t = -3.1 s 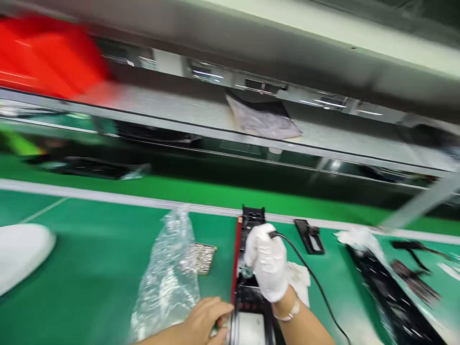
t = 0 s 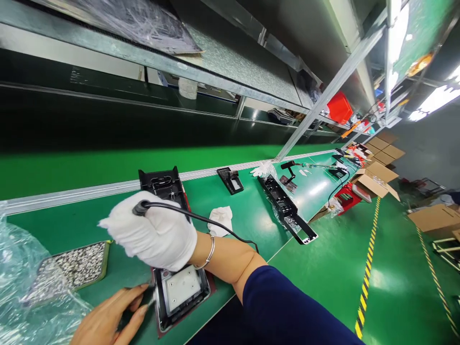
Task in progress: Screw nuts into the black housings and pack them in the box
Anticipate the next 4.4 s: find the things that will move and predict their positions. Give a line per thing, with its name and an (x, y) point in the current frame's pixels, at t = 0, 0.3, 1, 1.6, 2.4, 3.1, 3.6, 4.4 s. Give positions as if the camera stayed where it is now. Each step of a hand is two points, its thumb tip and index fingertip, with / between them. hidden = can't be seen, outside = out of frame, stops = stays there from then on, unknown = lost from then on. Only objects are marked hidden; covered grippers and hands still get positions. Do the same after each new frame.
corded soldering iron with clear teal handle: (137, 228) (134, 231) (125, 240) (130, 239) (131, 239) (132, 238) (137, 237) (125, 242)

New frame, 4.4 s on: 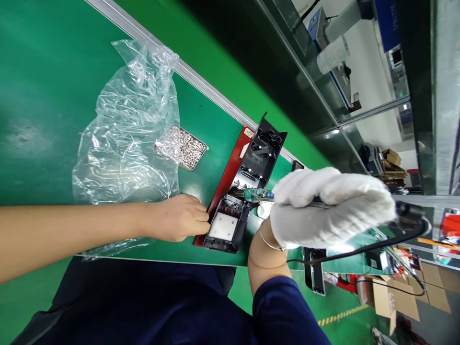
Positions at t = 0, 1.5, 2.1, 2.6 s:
right hand: (362, 192)/(321, 202) (362, 196)/(310, 204) (368, 200)/(305, 204) (374, 199)/(307, 202)

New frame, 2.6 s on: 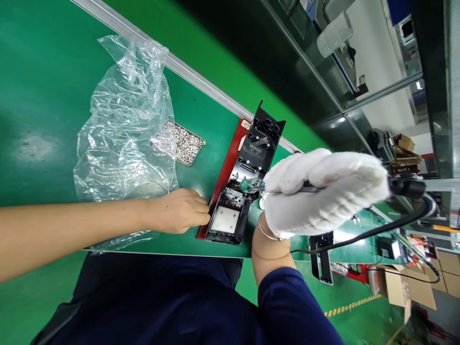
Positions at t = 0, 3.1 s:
right hand: (370, 176)/(301, 186) (362, 154)/(293, 173)

